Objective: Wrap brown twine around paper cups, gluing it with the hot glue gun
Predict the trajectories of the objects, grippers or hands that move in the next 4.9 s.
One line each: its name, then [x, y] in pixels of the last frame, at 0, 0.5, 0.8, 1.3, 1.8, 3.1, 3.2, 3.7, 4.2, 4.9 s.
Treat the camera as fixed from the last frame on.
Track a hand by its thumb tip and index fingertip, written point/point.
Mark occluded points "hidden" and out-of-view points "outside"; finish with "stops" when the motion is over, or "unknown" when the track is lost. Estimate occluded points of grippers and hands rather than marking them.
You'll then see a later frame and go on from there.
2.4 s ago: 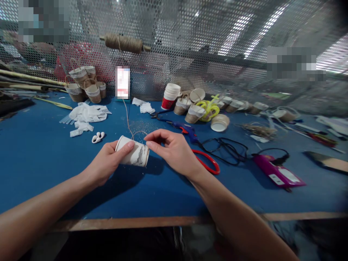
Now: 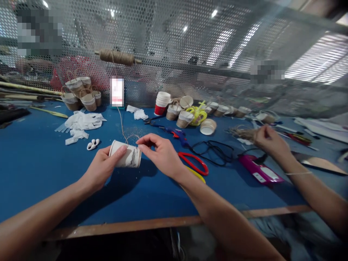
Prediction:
white printed paper cup: [125, 154] [127, 153] [126, 155] [126, 155] [126, 154] [124, 150] [124, 150] [125, 150] [128, 149] [123, 176]
brown twine strand: [126, 139] [127, 138] [127, 139] [127, 139] [127, 138] [125, 136] [125, 136] [125, 137] [125, 135] [118, 137]
left hand: [127, 146]/[131, 148] [131, 143]/[134, 146] [129, 147]/[132, 149] [128, 150]/[132, 149] [128, 148]/[131, 148] [125, 145]/[130, 143] [125, 145]/[130, 143] [126, 147]/[130, 145] [121, 141]/[122, 147] [126, 156]/[124, 159]
right hand: [140, 146]/[138, 145] [142, 143]/[139, 141] [140, 145]/[137, 144] [140, 144]/[137, 144] [145, 138]/[140, 132] [141, 155]/[139, 158] [141, 155]/[139, 158] [141, 154]/[140, 159] [145, 153]/[146, 157] [142, 169]/[142, 173]

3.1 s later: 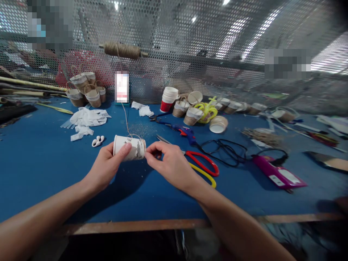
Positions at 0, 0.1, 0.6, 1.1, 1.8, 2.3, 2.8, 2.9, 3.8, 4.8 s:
white printed paper cup: [129, 148] [130, 148] [130, 148] [134, 147] [129, 176] [127, 179] [125, 182] [124, 181] [124, 176] [127, 168]
brown twine strand: [130, 134] [131, 134] [131, 134] [131, 133] [124, 135] [124, 136] [124, 137] [124, 136] [124, 136] [123, 131]
left hand: [131, 143]/[135, 141] [131, 143]/[135, 141] [131, 145]/[136, 143] [127, 138]/[128, 145] [132, 155]/[129, 158] [133, 155]/[130, 158] [135, 155]/[136, 156] [136, 155]/[137, 157] [137, 150]/[136, 154] [128, 136]/[134, 143]
right hand: [147, 154]/[145, 157] [147, 154]/[145, 157] [148, 153]/[147, 158] [152, 152]/[153, 156] [149, 169]/[149, 173] [149, 170]/[149, 174] [149, 171]/[149, 175] [149, 170]/[149, 175] [147, 167]/[147, 168] [148, 159]/[150, 160]

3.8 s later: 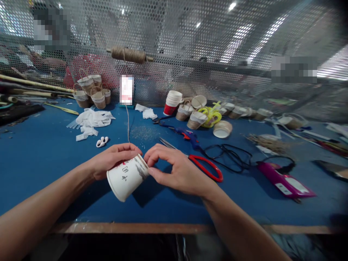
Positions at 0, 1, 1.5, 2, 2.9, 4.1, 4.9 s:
white printed paper cup: [127, 177] [131, 170] [138, 147] [135, 152] [134, 152] [132, 151] [130, 150]
left hand: [141, 152]/[139, 155] [133, 138]/[138, 145] [138, 151]/[139, 148] [143, 164]/[146, 152] [141, 166]/[146, 155] [138, 151]/[141, 146] [135, 145]/[139, 146]
right hand: [151, 169]/[151, 170] [152, 161]/[153, 162] [154, 146]/[154, 148] [152, 150]/[152, 151] [151, 150]/[151, 151] [149, 152]/[150, 155] [147, 157]/[149, 158]

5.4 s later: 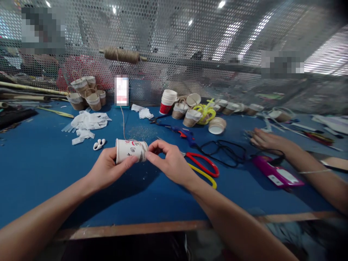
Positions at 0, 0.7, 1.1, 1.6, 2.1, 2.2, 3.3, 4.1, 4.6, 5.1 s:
white printed paper cup: [132, 152] [131, 153] [130, 152] [134, 153] [134, 155] [134, 156] [128, 154] [126, 155] [124, 152] [125, 152]
blue hot glue gun: [185, 133] [185, 133] [185, 133] [185, 133] [185, 133] [185, 133] [185, 132] [172, 140] [177, 150] [174, 155]
left hand: [136, 158]/[139, 155] [137, 157]/[142, 157] [135, 154]/[140, 153] [138, 162]/[143, 159] [141, 159]/[143, 159] [141, 159]/[143, 160] [135, 148]/[135, 152] [133, 146]/[132, 151] [130, 143]/[131, 148] [132, 141]/[134, 148]
right hand: [147, 153]/[149, 155] [156, 193]/[116, 235] unknown

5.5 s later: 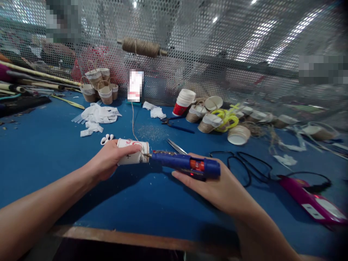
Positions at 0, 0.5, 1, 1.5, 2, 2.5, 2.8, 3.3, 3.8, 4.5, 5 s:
white printed paper cup: [133, 152] [134, 148] [132, 141] [135, 142] [134, 147] stops
blue hot glue gun: [188, 165] [189, 150] [191, 143] [192, 150] [186, 156] [186, 157] [186, 157] [187, 159] [187, 160] stops
brown twine strand: [134, 133] [134, 127] [135, 121] [135, 122] [133, 127] stops
left hand: [143, 146]/[144, 149] [144, 143]/[144, 146] [143, 134]/[142, 139] [145, 137]/[144, 139] [145, 140]/[144, 143] [144, 140]/[143, 142] [144, 141]/[144, 144] stops
right hand: [173, 172]/[175, 169] [176, 161]/[174, 163] [182, 151]/[177, 153] [179, 157]/[177, 154] [175, 164]/[181, 168] [175, 165]/[179, 166] [176, 166]/[185, 170] [176, 165]/[180, 166] [177, 166]/[184, 170] stops

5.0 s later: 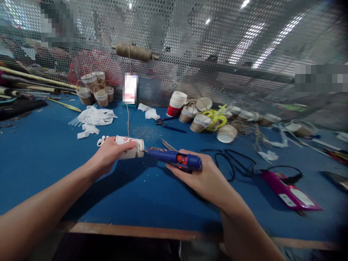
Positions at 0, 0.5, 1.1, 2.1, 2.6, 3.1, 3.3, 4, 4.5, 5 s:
blue hot glue gun: [176, 159] [178, 157] [181, 153] [181, 155] [180, 158] [179, 160] [178, 160] [184, 156] stops
left hand: [139, 143]/[140, 145] [140, 144]/[138, 144] [142, 148]/[140, 148] [142, 148]/[140, 147] [140, 144]/[138, 143] [140, 143]/[137, 143] [139, 143]/[136, 143] [143, 150]/[141, 147] [142, 150]/[140, 148] [143, 153]/[142, 153]
right hand: [169, 164]/[175, 168] [169, 163]/[178, 168] [171, 160]/[177, 162] [171, 161]/[181, 166] [170, 163]/[180, 168] [170, 165]/[181, 170] [171, 165]/[180, 171] [173, 161]/[182, 166] stops

